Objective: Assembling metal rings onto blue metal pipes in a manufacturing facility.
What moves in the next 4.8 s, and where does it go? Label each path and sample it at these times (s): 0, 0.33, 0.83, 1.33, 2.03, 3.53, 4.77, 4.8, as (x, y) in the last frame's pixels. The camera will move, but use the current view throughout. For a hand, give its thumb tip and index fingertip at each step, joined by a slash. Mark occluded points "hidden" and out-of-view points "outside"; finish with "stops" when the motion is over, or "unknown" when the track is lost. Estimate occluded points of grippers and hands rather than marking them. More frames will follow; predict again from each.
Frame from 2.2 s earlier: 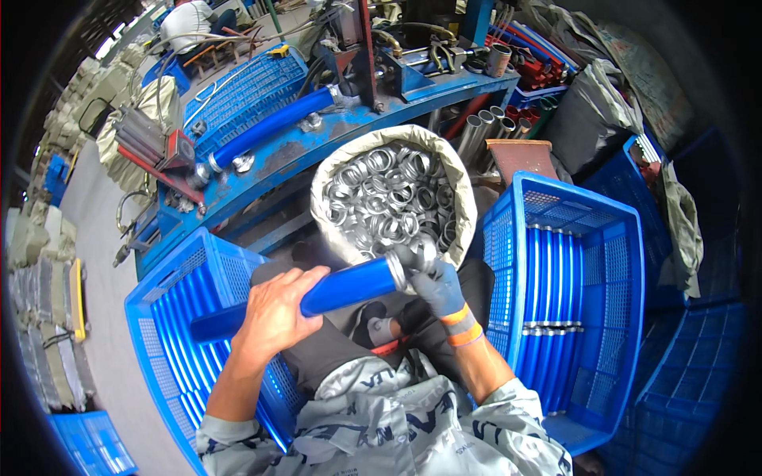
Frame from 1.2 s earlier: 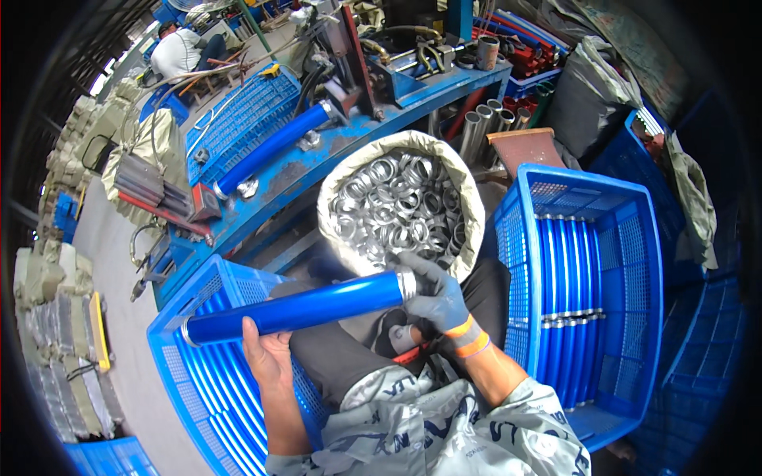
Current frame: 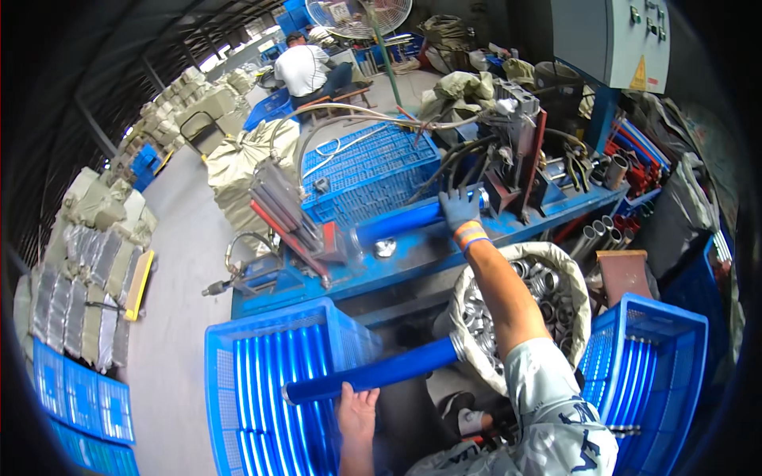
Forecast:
blue metal pipe: (413, 217) (447, 151) (655, 295) (627, 426) (579, 473) hidden hidden hidden
blue metal pipe: (371, 375) (402, 293) (407, 218) (408, 226) stops
blue metal pipe: hidden hidden hidden hidden hidden (433, 394) (438, 408) (439, 408)
silver metal ring: (287, 393) (312, 304) (339, 244) hidden hidden (347, 256) stops
silver metal ring: (458, 346) (491, 276) (469, 199) hidden hidden (469, 205) stops
left hand: (337, 383)/(349, 375) (371, 300)/(373, 295) (383, 216)/(385, 226) (379, 218)/(389, 220) (335, 306)/(328, 303) (448, 404)/(442, 373) (449, 418)/(457, 390) (449, 417)/(456, 389)
right hand: (446, 204)/(442, 190) (499, 232)/(503, 185) (628, 358)/(642, 331) (618, 466)/(634, 457) outside (476, 364)/(473, 359) (520, 395)/(515, 360) (520, 395)/(515, 360)

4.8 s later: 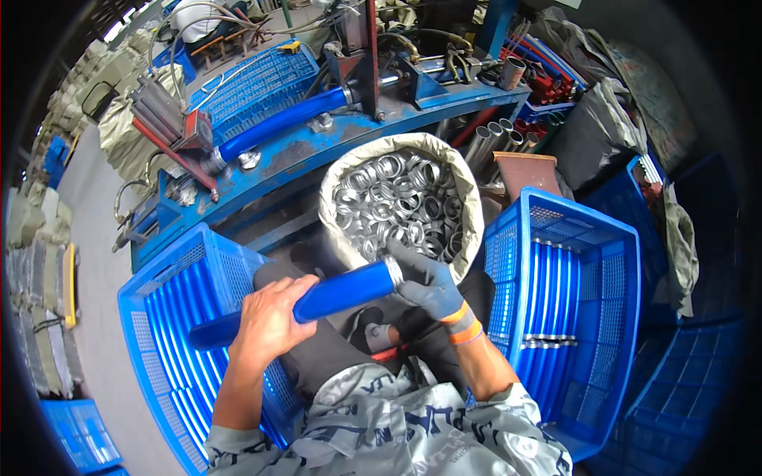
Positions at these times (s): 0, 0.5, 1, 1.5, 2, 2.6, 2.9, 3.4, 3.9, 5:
blue metal pipe: (281, 121) (281, 121) (281, 121) (281, 121) (281, 121) (301, 108) (227, 8) (529, 114) (595, 328) hidden
blue metal pipe: (298, 306) (259, 301) (205, 295) (256, 270) (230, 248) (250, 198) (264, 111) (273, 112) (282, 119) (282, 119)
silver metal ring: (218, 157) (218, 157) (218, 157) (218, 157) (218, 157) (236, 130) hidden outside (618, 275) hidden
silver metal ring: (348, 96) (348, 96) (348, 96) (348, 96) (348, 96) (368, 82) (413, 127) (496, 232) hidden hidden
silver metal ring: (394, 273) (325, 255) (103, 301) (152, 306) (147, 299) (172, 226) (193, 131) (209, 141) (212, 146) (218, 155)
silver metal ring: hidden hidden (350, 217) (372, 235) (317, 204) (312, 147) (319, 112) (328, 76) (333, 82) (344, 95)
left hand: (313, 317)/(315, 282) (284, 317)/(275, 280) (170, 304)/(181, 281) (218, 288)/(229, 270) (207, 280)/(221, 260) (240, 226)/(246, 221) (264, 131)/(262, 135) (266, 119)/(274, 134) (255, 125)/(266, 131) (226, 460)/(214, 461)
right hand: (400, 292)/(392, 251) (356, 216)/(359, 196) (369, 216)/(360, 219) (375, 251)/(369, 226) (335, 226)/(326, 207) (331, 91)/(328, 71) (294, 52)/(298, 6) (514, 175)/(523, 150) (577, 357)/(600, 346) (541, 260)/(544, 245)

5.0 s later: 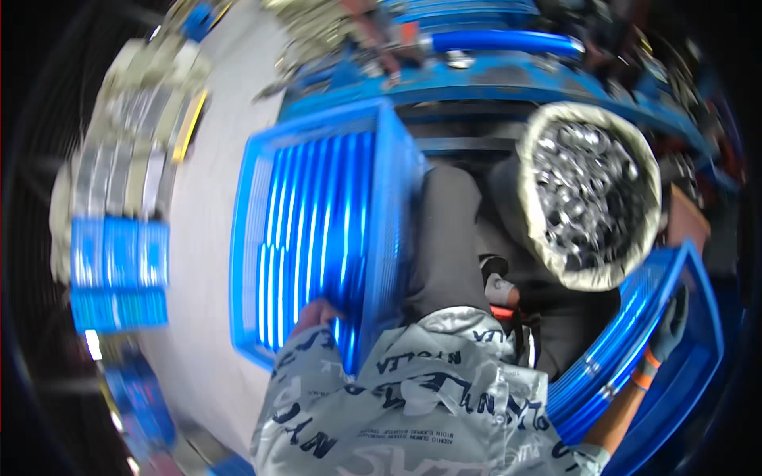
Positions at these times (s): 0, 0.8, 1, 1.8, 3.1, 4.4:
blue metal pipe: (505, 40) (505, 40) (505, 40) (505, 40) (505, 40) (462, 4)
blue metal pipe: hidden (336, 303) (278, 259) (457, 216) (449, 199) (397, 142)
silver metal ring: (426, 43) (426, 43) (426, 43) (426, 43) (426, 43) (379, 23)
silver metal ring: (577, 46) (577, 46) (577, 46) (577, 46) (577, 46) (545, 1)
silver metal ring: hidden hidden hidden (580, 232) (321, 183) (287, 149)
silver metal ring: hidden hidden hidden hidden (576, 224) (505, 130)
left hand: (276, 338)/(263, 334) (336, 327)/(324, 314) (294, 268)/(289, 255) (437, 240)/(471, 191) (420, 190)/(441, 182) (385, 140)/(393, 131)
right hand: (668, 308)/(677, 296) (582, 218)/(588, 205) (594, 213)/(584, 212) (573, 258)/(584, 212) (584, 238)/(581, 232) (486, 9)/outside

